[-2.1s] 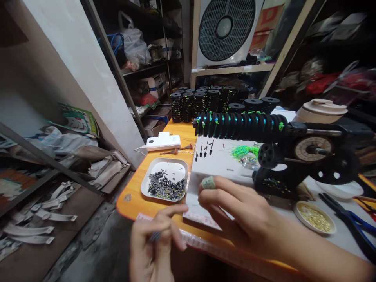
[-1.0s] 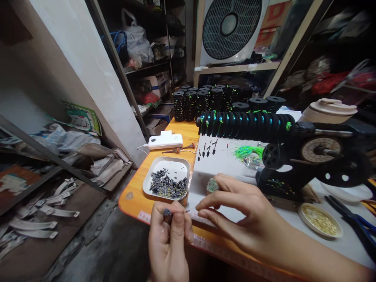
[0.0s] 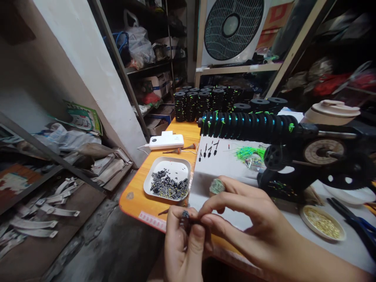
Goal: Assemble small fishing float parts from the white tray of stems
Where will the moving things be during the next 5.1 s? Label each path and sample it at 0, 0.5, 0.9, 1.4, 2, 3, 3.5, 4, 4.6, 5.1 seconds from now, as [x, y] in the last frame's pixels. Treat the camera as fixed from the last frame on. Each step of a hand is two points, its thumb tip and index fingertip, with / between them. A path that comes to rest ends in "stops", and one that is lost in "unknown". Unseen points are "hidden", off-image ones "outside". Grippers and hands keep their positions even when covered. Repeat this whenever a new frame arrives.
bundle of dark grey beads on wires: [185, 217] [181, 225] [159, 237] hidden hidden hidden [172, 209] [177, 212] [177, 213] [171, 211]
small black float seat: hidden hidden hidden hidden hidden hidden [187, 204] [192, 209] [193, 210] [199, 209]
left hand: [194, 219]/[193, 227] [188, 220]/[190, 227] [171, 228]/[173, 231] unknown
right hand: [209, 211]/[204, 222] [206, 221]/[199, 227] [210, 218]/[204, 224] [213, 215]/[195, 207] [216, 201]/[206, 204] [213, 192]/[213, 202] [214, 210]/[218, 225] [215, 215]/[223, 229] [219, 214]/[226, 232] [207, 209]/[199, 213]

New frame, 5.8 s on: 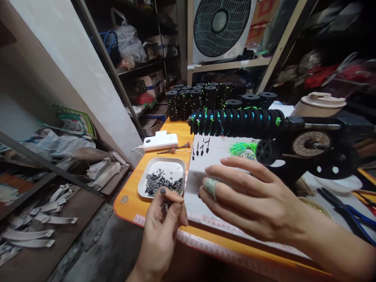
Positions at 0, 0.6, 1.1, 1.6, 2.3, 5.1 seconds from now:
bundle of dark grey beads on wires: [163, 193] [175, 204] [156, 205] [184, 209] [167, 220] [179, 226]
small black float seat: [200, 183] [208, 163] hidden hidden hidden [212, 148]
left hand: [183, 200]/[181, 206] [185, 207]/[182, 197] [163, 211]/[172, 214] [184, 208]/[190, 207] [167, 216]/[173, 226] [197, 230]/[192, 234]
right hand: [210, 203]/[203, 205] [215, 177]/[197, 169] [193, 227]/[197, 236] [192, 210]/[188, 216] [196, 210]/[190, 223] [214, 229]/[199, 224]

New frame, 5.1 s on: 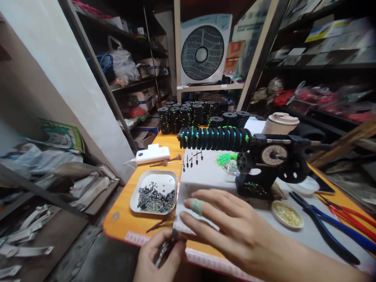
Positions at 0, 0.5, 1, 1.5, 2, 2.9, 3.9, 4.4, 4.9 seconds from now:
bundle of dark grey beads on wires: [172, 237] [157, 222] [169, 221] [174, 214] [178, 215] [175, 214] [175, 213] [167, 215] [172, 216]
bundle of orange-tipped dark stems: [160, 224] [162, 223] [173, 220] [180, 212] [187, 219] [185, 216] [183, 214] [172, 219] [178, 218]
left hand: [188, 238]/[184, 245] [154, 228]/[157, 223] [179, 220]/[178, 224] [187, 214]/[183, 221] [182, 215]/[186, 218] [189, 214]/[185, 217] [186, 216]/[183, 217] [174, 216]/[174, 221] [181, 215]/[182, 220]
right hand: [202, 233]/[190, 231] [195, 244]/[191, 247] [191, 212]/[186, 219] [194, 207]/[190, 213] [196, 203]/[195, 212] [192, 212]/[186, 213] [194, 209]/[190, 216] [198, 206]/[189, 211] [193, 217]/[186, 222]

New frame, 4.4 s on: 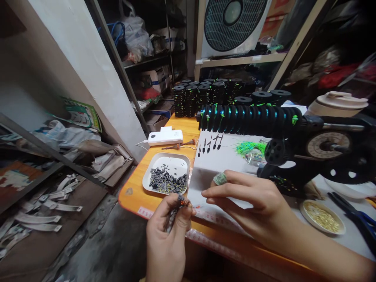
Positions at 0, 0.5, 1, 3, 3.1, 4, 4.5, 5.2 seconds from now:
bundle of dark grey beads on wires: [180, 199] [186, 200] [194, 202] hidden [174, 188] [185, 198] [196, 199] [146, 169]
bundle of orange-tipped dark stems: [186, 204] [192, 204] [201, 206] [171, 202] stops
left hand: [188, 201]/[187, 205] [195, 201]/[196, 205] [207, 205]/[203, 207] unknown
right hand: [216, 194]/[205, 199] [210, 206]/[202, 211] [213, 205]/[208, 212] [210, 195]/[206, 202] [208, 193]/[205, 201] [212, 193]/[207, 198] [211, 202]/[201, 205] [218, 200]/[213, 211]

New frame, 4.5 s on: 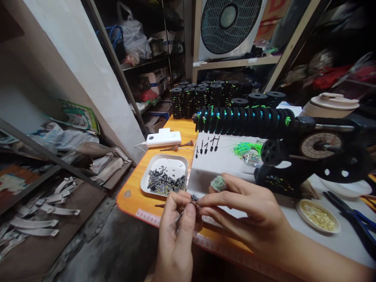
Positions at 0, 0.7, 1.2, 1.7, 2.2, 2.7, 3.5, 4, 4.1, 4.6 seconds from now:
bundle of dark grey beads on wires: [193, 200] [144, 171] [156, 164] [167, 181] [171, 177] [180, 195] [183, 194] [185, 195] [189, 200] [181, 196]
small black float seat: hidden hidden hidden hidden [184, 194] [201, 205] [203, 205] [201, 202] [206, 203] hidden
left hand: [189, 201]/[191, 211] [153, 172]/[149, 177] [166, 167]/[169, 170] [171, 186]/[175, 188] [184, 194]/[176, 199] [203, 201]/[196, 203] [206, 204]/[199, 204] [207, 202]/[198, 195] [208, 200]/[202, 202] [194, 205]/[191, 218]
right hand: [208, 203]/[198, 206] [214, 201]/[210, 211] [212, 199]/[206, 208] [213, 199]/[207, 207] [209, 207]/[208, 219] [216, 217]/[229, 230] [219, 221]/[228, 228] [207, 202]/[207, 211] [207, 201]/[207, 209] [228, 181]/[220, 186]

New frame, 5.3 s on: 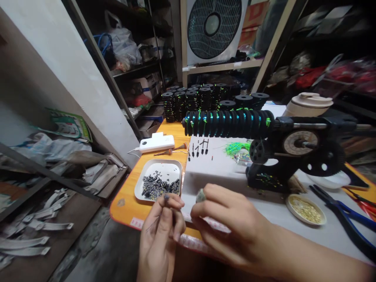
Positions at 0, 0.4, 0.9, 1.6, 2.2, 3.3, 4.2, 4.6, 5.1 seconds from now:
bundle of dark grey beads on wires: [166, 198] [185, 204] [169, 207] [173, 205] [131, 207] [170, 201] [160, 208] [161, 213] [167, 211]
bundle of orange-tipped dark stems: [153, 212] [153, 212] [153, 212] [153, 212] [153, 212] [183, 206] [168, 210] [170, 214] [176, 211]
left hand: [170, 203]/[178, 208] [187, 207]/[192, 212] [172, 205]/[177, 227] [175, 203]/[179, 222] [136, 204]/[138, 212] [188, 207]/[179, 214] [174, 210]/[172, 211] [176, 211]/[177, 221] [182, 208]/[182, 217]
right hand: [200, 217]/[197, 226] [194, 202]/[189, 209] [198, 204]/[191, 212] [197, 214]/[191, 216] [211, 206]/[205, 217] [199, 208]/[192, 213] [200, 207]/[196, 218] [202, 209]/[198, 220] [197, 206]/[191, 214]

